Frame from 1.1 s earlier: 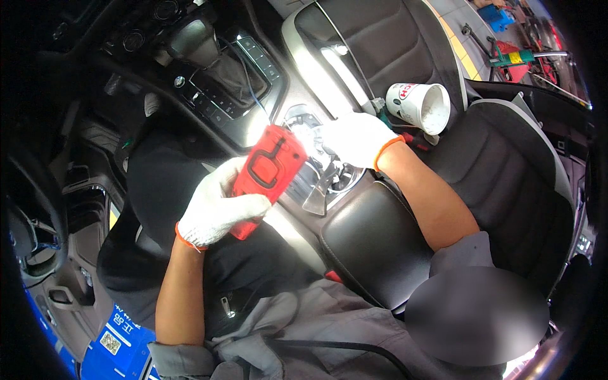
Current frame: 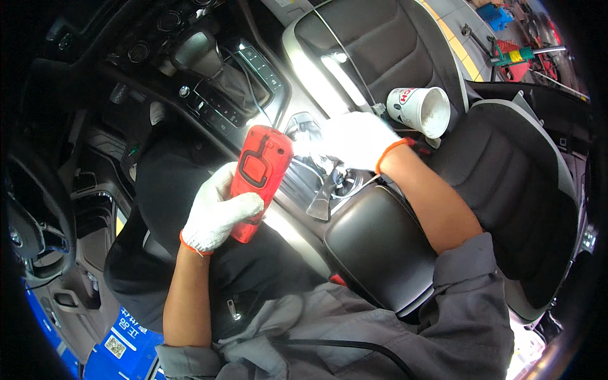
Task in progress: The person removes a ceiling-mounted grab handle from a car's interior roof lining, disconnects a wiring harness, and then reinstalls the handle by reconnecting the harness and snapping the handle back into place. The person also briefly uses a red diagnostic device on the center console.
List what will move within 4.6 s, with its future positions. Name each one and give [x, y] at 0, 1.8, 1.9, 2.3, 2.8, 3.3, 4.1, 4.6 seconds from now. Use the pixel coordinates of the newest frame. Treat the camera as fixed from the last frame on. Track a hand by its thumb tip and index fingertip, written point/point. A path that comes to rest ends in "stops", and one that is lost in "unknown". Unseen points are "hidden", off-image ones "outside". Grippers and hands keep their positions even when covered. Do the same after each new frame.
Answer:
red handheld work light: [258, 180] [264, 184] [264, 184] [266, 182] [264, 181] [262, 185] [268, 182] [270, 174]
left hand: [260, 201]/[259, 175] [267, 207]/[267, 175] [268, 206]/[267, 175] [269, 202]/[268, 174] [266, 196]/[265, 175] [266, 204]/[268, 173] [274, 201]/[271, 172] [277, 192]/[274, 170]
right hand: [321, 147]/[334, 147] [302, 148]/[301, 148] [300, 148]/[299, 147] [323, 134]/[317, 127] [314, 143]/[319, 140] [289, 143]/[285, 143] [291, 157]/[283, 153] [306, 150]/[303, 149]

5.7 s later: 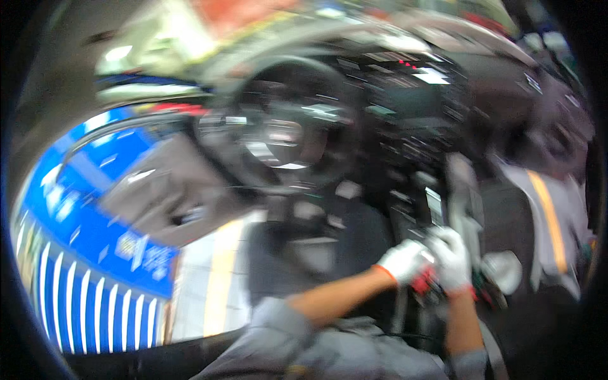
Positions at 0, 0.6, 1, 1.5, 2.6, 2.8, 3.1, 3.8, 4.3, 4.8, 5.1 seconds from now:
right hand: [435, 243]/[432, 236] [239, 208]/[231, 200] [91, 175]/[104, 158] unknown

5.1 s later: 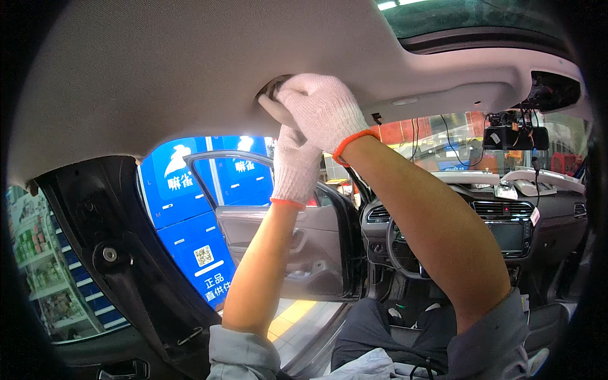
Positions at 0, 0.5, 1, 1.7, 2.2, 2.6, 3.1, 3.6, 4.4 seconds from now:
beige plastic grab handle: [295, 123] [298, 122] [296, 122] [298, 121] [298, 121] [296, 121] [293, 121] [287, 118] [281, 118]
left hand: [324, 126]/[312, 116] [328, 128]/[311, 112] [327, 130]/[311, 113] [331, 130]/[314, 111] [329, 129]/[312, 111] [326, 129]/[310, 111] [322, 129]/[308, 109] [313, 127]/[300, 107] [313, 131]/[292, 107]
right hand: [283, 92]/[285, 94] [283, 88]/[281, 95] [285, 90]/[287, 93] [277, 94]/[287, 98] [274, 100]/[287, 96] [277, 93]/[279, 94] [304, 93]/[300, 102] [322, 134]/[314, 132] [333, 136]/[321, 132]

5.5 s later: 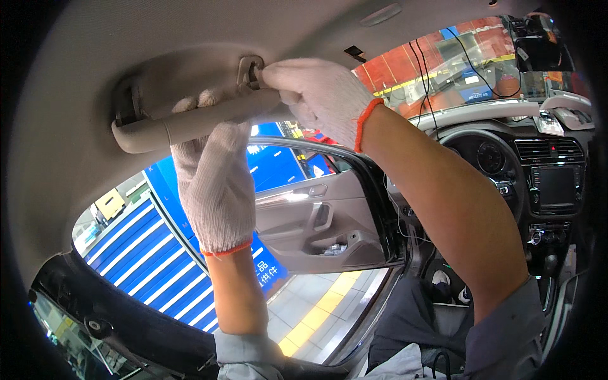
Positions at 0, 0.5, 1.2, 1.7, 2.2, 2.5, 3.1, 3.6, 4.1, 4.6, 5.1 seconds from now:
beige plastic grab handle: [195, 123] [192, 124] [202, 119] [208, 119] [217, 114] [214, 115] [212, 113] [210, 112] [219, 110] [220, 100] [215, 79]
left hand: [220, 133]/[200, 99] [216, 141]/[189, 103] [242, 130]/[211, 97] [253, 126]/[225, 90] [270, 119]/[240, 91] [260, 120]/[233, 90] [256, 116]/[234, 88] [252, 112]/[232, 84] [277, 96]/[261, 88] [281, 85]/[274, 87] [277, 66]/[275, 73]
right hand: [282, 87]/[276, 83] [279, 80]/[268, 75] [262, 73]/[281, 87] [268, 73]/[283, 82] [283, 72]/[292, 72] [280, 71]/[281, 77] [275, 69]/[279, 72] [277, 78]/[292, 78] [265, 70]/[277, 90] [272, 66]/[281, 81] [296, 82]/[275, 59]

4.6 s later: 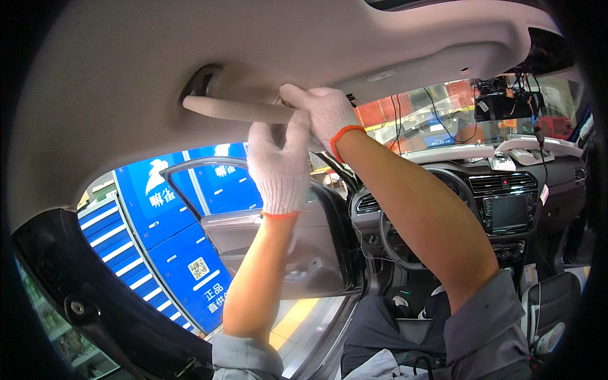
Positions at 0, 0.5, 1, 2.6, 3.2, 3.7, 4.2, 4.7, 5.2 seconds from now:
beige plastic grab handle: [245, 112] [245, 93] [253, 123] [278, 92] [274, 132] [265, 132] [238, 145] [231, 158] [232, 139]
left hand: [302, 112]/[289, 113] [302, 97]/[292, 102] [299, 119]/[293, 118] [296, 99]/[313, 89] [293, 105]/[316, 114] [291, 134]/[306, 148] [284, 122]/[282, 117] [270, 127]/[270, 138] [288, 134]/[277, 131]
right hand: [289, 95]/[289, 109] [297, 112]/[282, 89] [306, 102]/[305, 113] [307, 132]/[304, 119] [312, 92]/[325, 117] [299, 89]/[301, 123] [293, 118]/[279, 117] [281, 121]/[260, 131] [287, 100]/[295, 135]

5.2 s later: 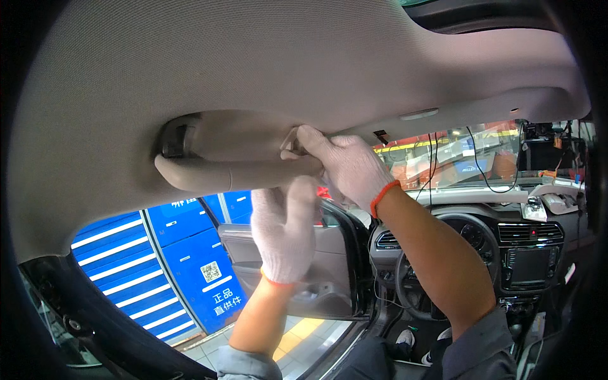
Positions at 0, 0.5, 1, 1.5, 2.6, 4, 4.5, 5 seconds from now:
beige plastic grab handle: [237, 175] [248, 111] [248, 111] [302, 81] [287, 140] [225, 124] [225, 193] [233, 196]
left hand: [300, 180]/[290, 170] [331, 147]/[329, 151] [377, 196]/[372, 185] [354, 137]/[312, 105] [325, 141]/[319, 142] [293, 217]/[290, 196] [217, 164]/[245, 138] [253, 174]/[277, 157]
right hand: [305, 133]/[314, 171] [364, 229]/[366, 261] [439, 331]/[433, 348] [416, 342]/[414, 356] [282, 108]/[290, 104] [344, 331]/[334, 330] [358, 355]/[350, 360] [365, 355]/[360, 360]

